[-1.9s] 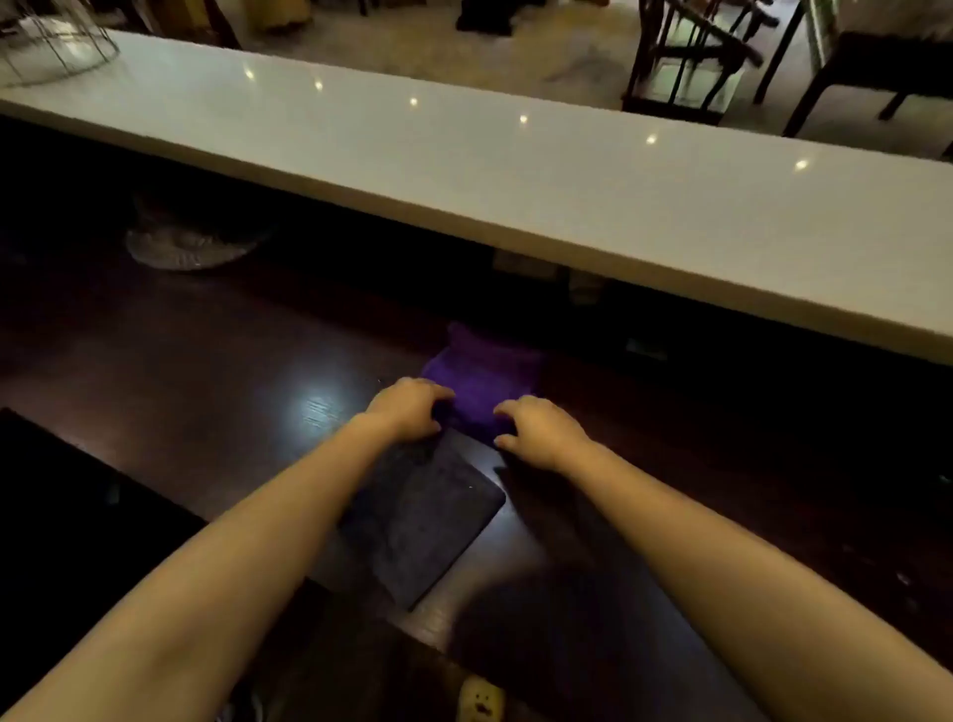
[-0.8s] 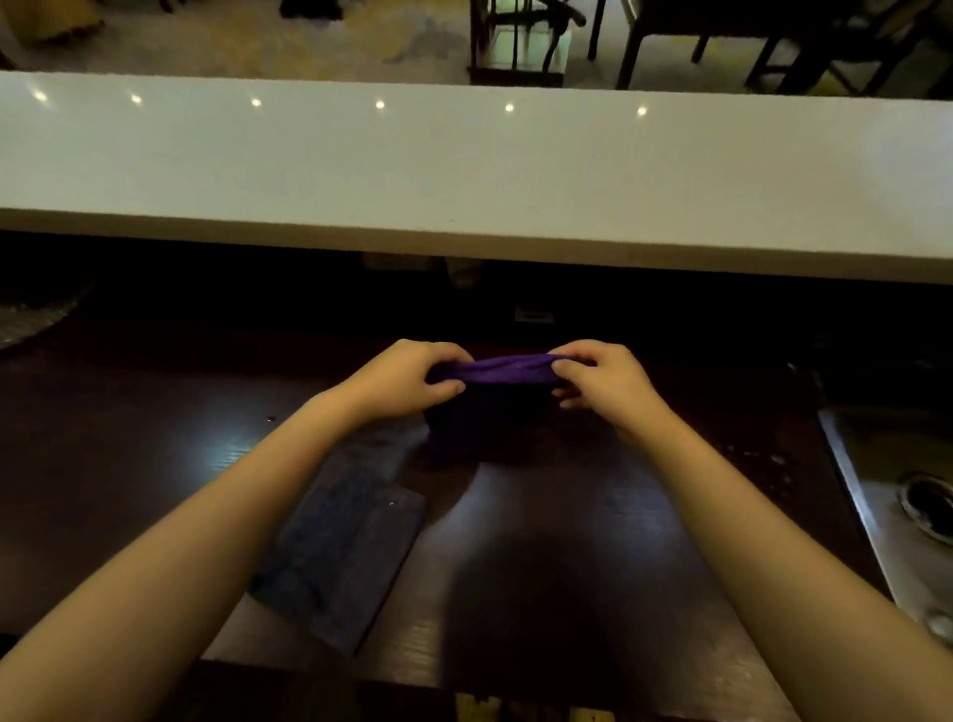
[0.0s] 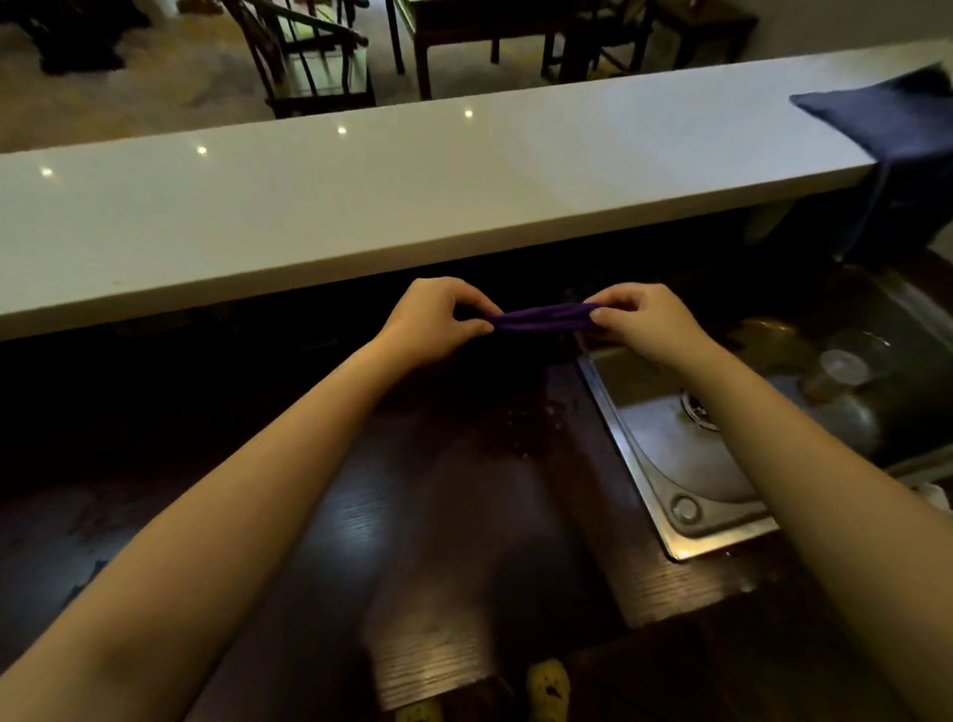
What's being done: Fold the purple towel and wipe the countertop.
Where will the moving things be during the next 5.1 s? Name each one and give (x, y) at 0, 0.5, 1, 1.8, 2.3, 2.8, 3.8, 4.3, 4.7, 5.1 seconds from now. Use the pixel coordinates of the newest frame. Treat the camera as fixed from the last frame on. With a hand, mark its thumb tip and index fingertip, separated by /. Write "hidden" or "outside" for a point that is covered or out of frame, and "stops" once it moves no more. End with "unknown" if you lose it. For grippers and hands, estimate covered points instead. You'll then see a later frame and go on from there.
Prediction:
purple towel: (542, 325) (531, 407) (528, 412) (523, 403) (414, 416) (262, 451) (264, 489) (442, 473) (564, 479) (502, 574)
gray towel: (83, 587) (83, 587) (83, 587) (83, 587) (83, 587) (83, 587) (83, 587) (83, 587) (83, 587) (92, 702)
left hand: (489, 323)/(497, 307) (521, 456)/(523, 453) (371, 453)/(336, 421) (370, 452)/(336, 419) (257, 486)/(232, 452) (173, 555)/(134, 523) (146, 623)/(103, 596) (293, 617)/(263, 571) (295, 618)/(263, 570) (216, 637)/(197, 586)
right hand: (592, 313)/(580, 309) (557, 441)/(564, 421) (504, 452)/(494, 394) (490, 429)/(488, 384) (381, 445)/(388, 396) (222, 487)/(231, 433) (246, 521)/(244, 472) (426, 503)/(422, 453) (540, 501)/(540, 448) (459, 603)/(479, 538)

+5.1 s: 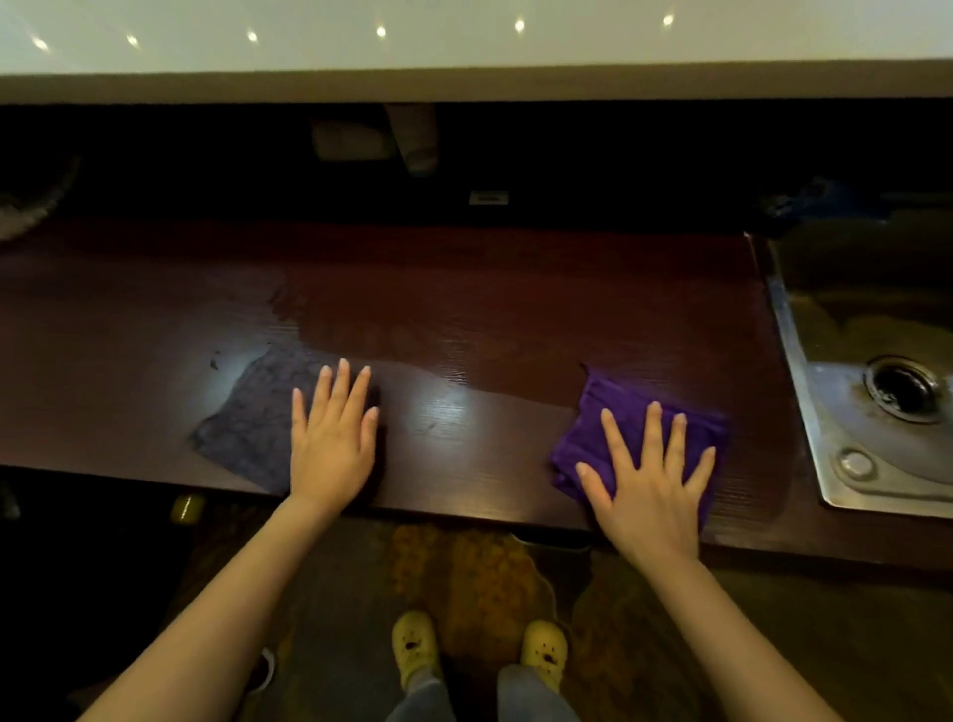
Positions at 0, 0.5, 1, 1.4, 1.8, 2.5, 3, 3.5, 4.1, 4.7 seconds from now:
purple towel: (637, 447) (441, 424) (351, 367) (391, 421) (601, 426) (716, 355) (663, 456) (622, 488) (464, 380) (210, 235)
gray towel: (280, 421) (219, 413) (203, 409) stops
left hand: (373, 409)/(362, 368) (268, 391)/(257, 362) (245, 396)/(240, 364) (304, 407)/(304, 366) (461, 428)/(450, 379) (518, 427)/(511, 378) (521, 426)/(512, 379) (592, 432)/(601, 386) (417, 391)/(417, 374) (162, 252)/(166, 229)
right hand: (582, 460)/(610, 417) (390, 454)/(413, 398) (305, 394)/(321, 343) (352, 454)/(364, 402) (554, 445)/(581, 398) (683, 369)/(700, 328) (613, 478)/(642, 428) (670, 467)/(675, 412) (510, 360)/(508, 344) (263, 250)/(267, 239)

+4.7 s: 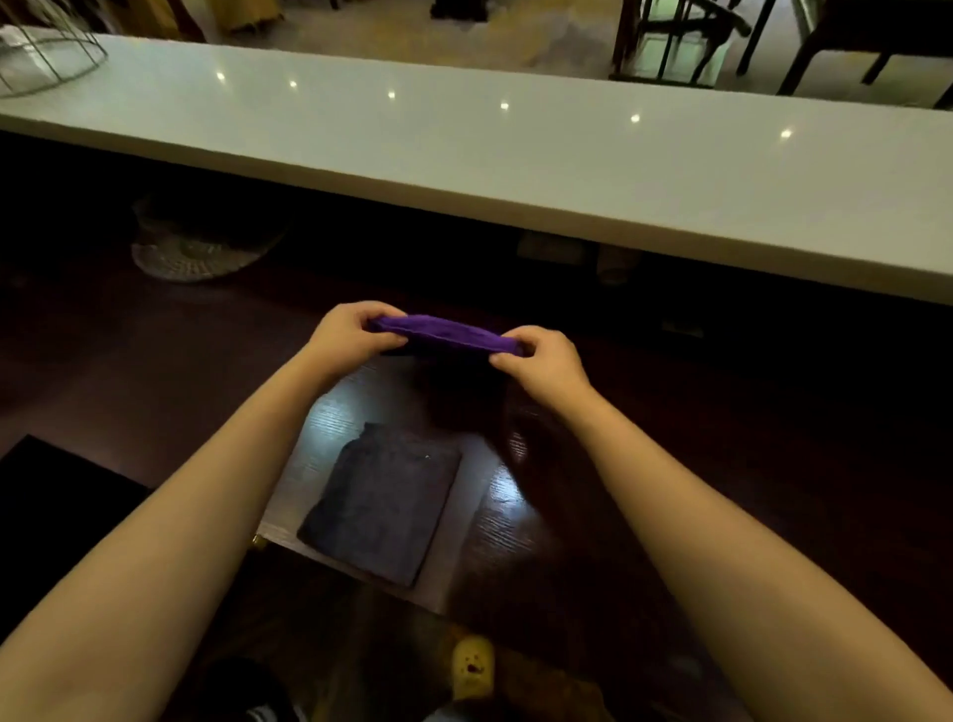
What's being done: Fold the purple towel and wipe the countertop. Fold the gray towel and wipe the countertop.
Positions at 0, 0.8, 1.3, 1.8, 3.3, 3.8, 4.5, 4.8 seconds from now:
purple towel: (447, 336) (441, 389) stops
gray towel: (383, 503) (383, 503) (431, 515) (574, 430) (547, 460) (597, 563) outside (839, 692)
left hand: (400, 345)/(409, 323) (380, 442)/(358, 393) (435, 467)/(441, 455) (535, 432)/(545, 411) (450, 470)/(436, 431) (460, 486)/(446, 446) (613, 568)/(592, 509) (611, 565)/(592, 508)
right hand: (492, 360)/(493, 347) (432, 473)/(438, 446) (476, 489)/(482, 448) (610, 431)/(605, 412) (494, 469)/(512, 418) (542, 581)/(548, 517) (927, 686)/(939, 618) (751, 663)/(790, 611)

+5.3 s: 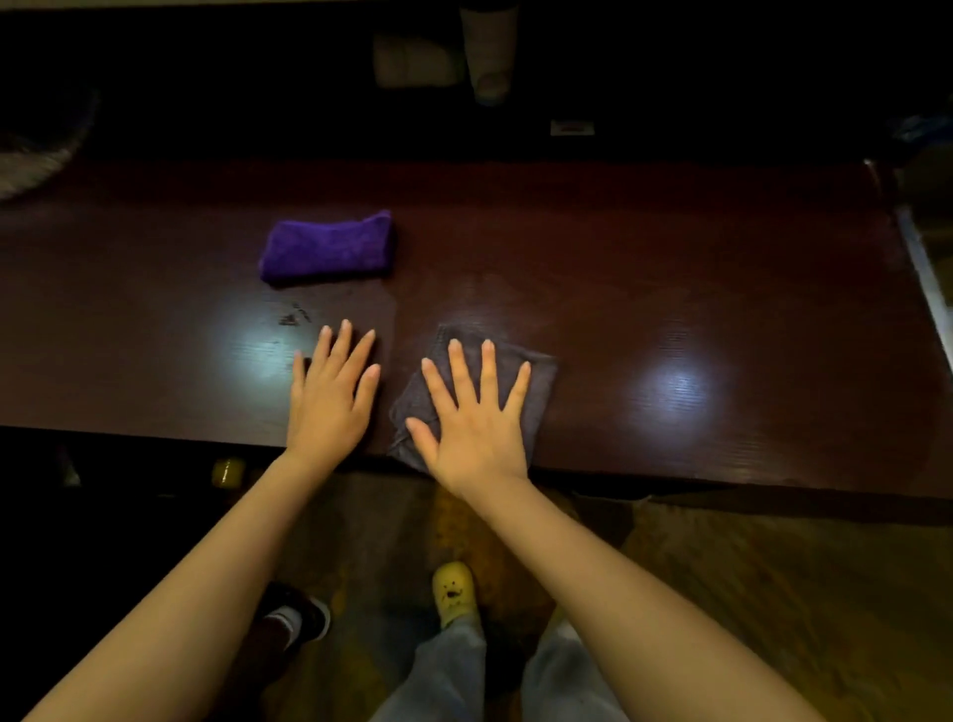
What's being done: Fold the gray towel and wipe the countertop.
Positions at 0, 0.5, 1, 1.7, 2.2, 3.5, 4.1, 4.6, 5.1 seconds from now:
purple towel: (328, 247) (328, 247) (332, 247) (309, 262) (312, 263) (297, 260) stops
gray towel: (474, 399) (470, 399) (447, 344) (431, 273) (410, 391) (639, 318) (528, 235) (738, 222) (868, 347)
left hand: (373, 365)/(367, 329) (365, 376)/(359, 335) (365, 253)/(358, 224) (341, 258)/(327, 230) (341, 256)/(330, 227) (488, 285)/(478, 248) (489, 288)/(466, 251) (494, 286)/(479, 249) (636, 312)/(614, 265)
right hand: (412, 418)/(431, 359) (419, 417)/(419, 361) (399, 360)/(402, 307) (386, 287)/(387, 241) (358, 414)/(355, 356) (583, 321)/(613, 280) (479, 239)/(487, 199) (687, 214)/(704, 181) (813, 341)/(831, 300)

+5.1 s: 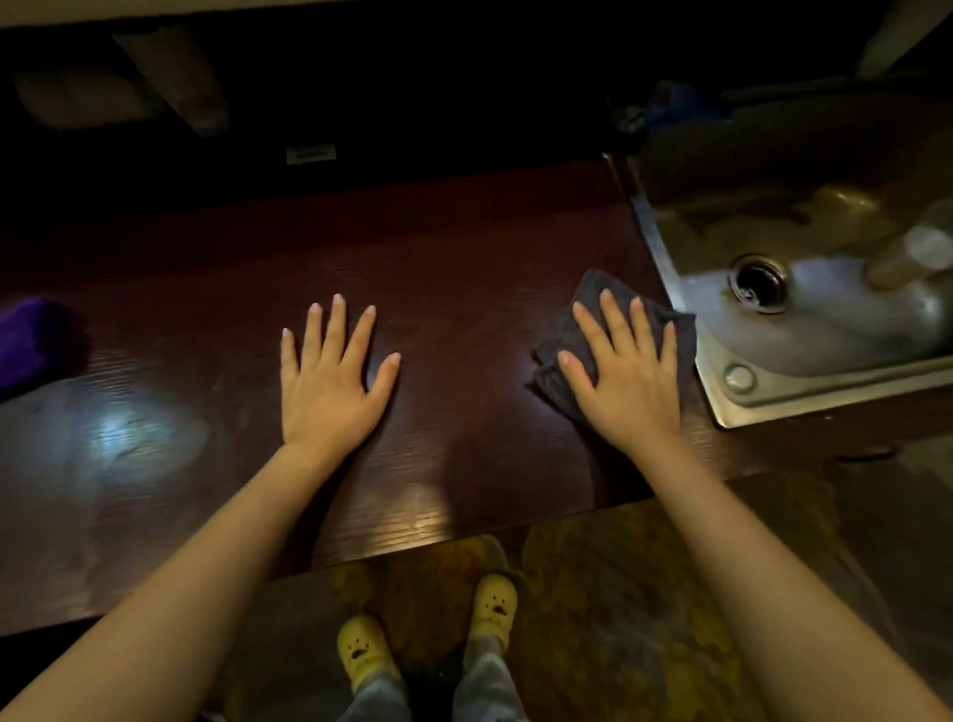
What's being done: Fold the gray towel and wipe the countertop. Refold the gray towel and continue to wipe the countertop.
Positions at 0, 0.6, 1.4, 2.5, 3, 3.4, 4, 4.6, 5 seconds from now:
gray towel: (615, 351) (593, 309) (477, 389) (478, 463) (524, 386) (524, 404) (539, 420) (571, 451) (564, 440)
left hand: (392, 359)/(366, 309) (394, 356)/(366, 307) (381, 348)/(367, 307) (444, 377)/(464, 364) (351, 232)/(397, 218) (415, 328)/(422, 321) (536, 384)/(565, 341) (532, 537)/(573, 511) (388, 404)/(373, 348)
right hand: (565, 355)/(581, 306) (542, 317)/(555, 269) (422, 417)/(430, 350) (529, 425)/(521, 417) (608, 405)/(606, 397) (602, 352)/(615, 385) (604, 369)/(569, 265) (588, 506)/(607, 473) (524, 472)/(515, 406)

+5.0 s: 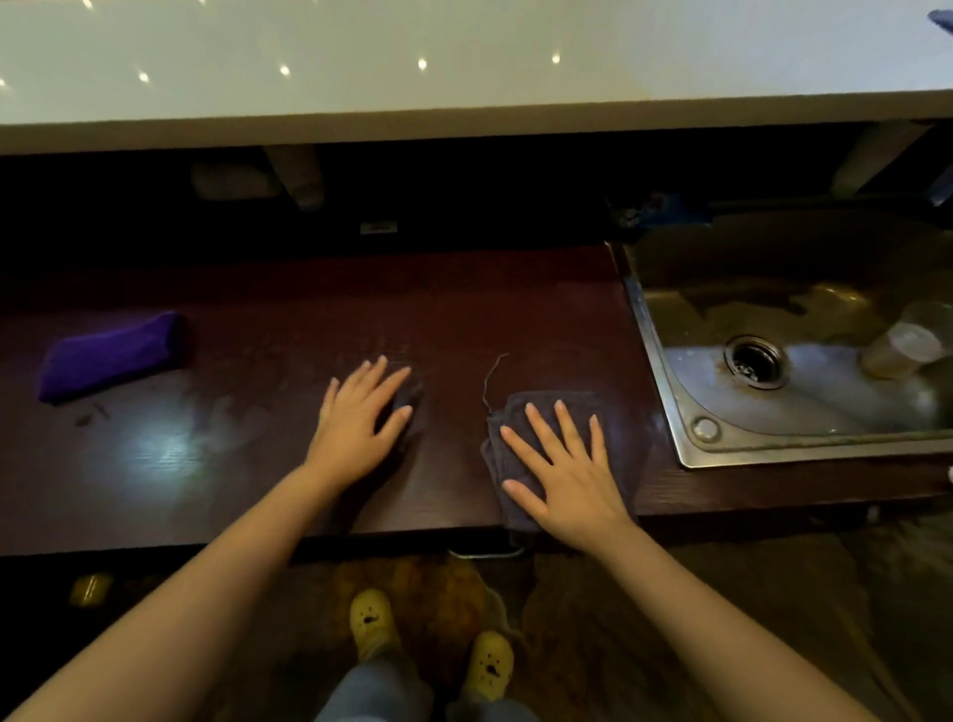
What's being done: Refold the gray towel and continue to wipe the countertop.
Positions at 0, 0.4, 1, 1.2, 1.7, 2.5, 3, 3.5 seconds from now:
gray towel: (545, 459) (572, 378) (424, 306) (366, 309) (241, 370) (421, 432) (178, 448) (165, 461)
left hand: (407, 408)/(403, 368) (389, 391)/(375, 349) (362, 381)/(358, 338) (238, 346)/(231, 313) (164, 342)/(151, 315) (169, 341)/(153, 316) (125, 352)/(127, 321) (145, 437)/(150, 405)
right hand: (508, 480)/(509, 427) (534, 385)/(538, 340) (379, 312)/(390, 274) (319, 315)/(330, 277) (186, 384)/(201, 341) (378, 418)/(419, 385) (107, 462)/(140, 409) (192, 419)/(194, 366)

